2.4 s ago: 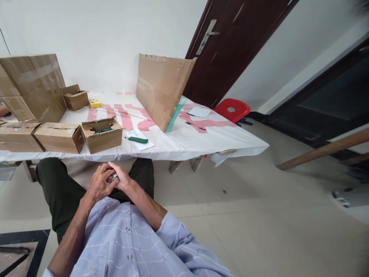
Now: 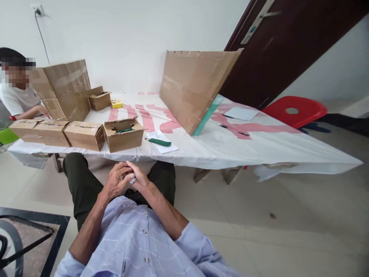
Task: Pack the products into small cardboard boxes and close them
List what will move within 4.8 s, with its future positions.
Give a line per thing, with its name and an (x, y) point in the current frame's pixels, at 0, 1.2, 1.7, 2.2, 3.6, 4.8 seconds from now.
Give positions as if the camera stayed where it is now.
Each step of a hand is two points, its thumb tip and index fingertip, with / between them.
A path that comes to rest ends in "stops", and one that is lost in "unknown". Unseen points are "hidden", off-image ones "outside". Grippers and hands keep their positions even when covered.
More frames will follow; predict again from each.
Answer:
crumpled wad of tape: (132, 179) (133, 158) (178, 128) hidden (174, 128) (174, 128)
small open cardboard box: (124, 135) (124, 135) (125, 133) (126, 133) (124, 144) (124, 149)
green can with blue lid: hidden hidden hidden hidden (130, 139) (124, 148)
left hand: (133, 174)/(136, 172) (129, 161)/(130, 152) (113, 142)/(111, 131) (112, 137)/(111, 129) unknown
right hand: (124, 160)/(125, 166) (131, 149)/(132, 150) (174, 120)/(176, 122) (166, 115)/(164, 117) (136, 149)/(131, 147) (129, 155)/(125, 153)

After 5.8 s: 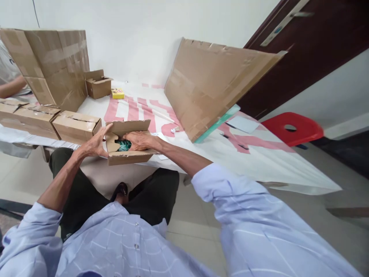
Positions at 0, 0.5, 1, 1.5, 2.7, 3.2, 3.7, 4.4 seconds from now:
small open cardboard box: (128, 144) (127, 138) (125, 134) (127, 127) (129, 127) (130, 126) (135, 129) (128, 98)
green can with blue lid: hidden (122, 140) (132, 105) (109, 70) hidden hidden (102, 92) (109, 80)
left hand: (111, 156)/(114, 123) (109, 153)/(110, 121) (108, 134)/(106, 109) (115, 78)/(103, 56) unknown

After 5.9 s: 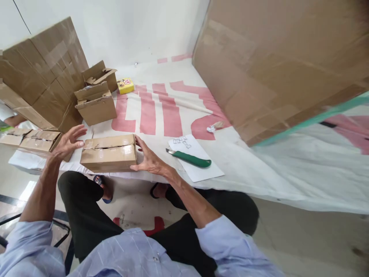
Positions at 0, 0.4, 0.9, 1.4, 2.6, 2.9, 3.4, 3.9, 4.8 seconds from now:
small taped cardboard box: (110, 153) (122, 156) (146, 152) (149, 153) (143, 169) (141, 174) (147, 175) (149, 171) (136, 141)
small scrap of tape: hidden hidden hidden hidden (118, 168) (121, 170) (114, 163) (132, 151) (215, 162)
left hand: (85, 143)/(86, 125) (95, 174)/(96, 134) (128, 178)/(114, 126) (130, 177)/(120, 140) (119, 195)/(116, 166) (121, 196)/(120, 168) (122, 195)/(122, 166) (122, 186)/(126, 163) (219, 114)/(217, 111)
right hand: (129, 168)/(133, 133) (144, 168)/(145, 136) (165, 160)/(163, 156) (167, 164)/(162, 149) (160, 157)/(165, 146) (140, 163)/(133, 150) (116, 159)/(125, 167) (125, 144)/(133, 150) (221, 161)/(211, 161)

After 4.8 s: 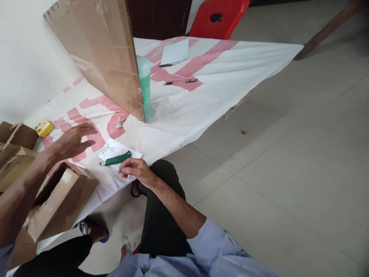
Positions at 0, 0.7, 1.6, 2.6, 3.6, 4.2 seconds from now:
crumpled wad of tape: (120, 122) (120, 122) (118, 118) (105, 181) (74, 238) (79, 233)
small scrap of tape: (121, 172) (126, 173) (128, 172) (116, 185) (86, 220) (88, 222)
left hand: (96, 141)/(99, 136) (145, 131)/(142, 128) (122, 118)/(120, 121) (112, 188)/(107, 179) (86, 252)/(79, 227) (90, 244)/(85, 229)
right hand: (120, 170)/(121, 171) (125, 170)/(126, 171) (128, 168)/(128, 170) (117, 188)/(122, 186) (94, 208)/(94, 218) (95, 213)/(97, 222)

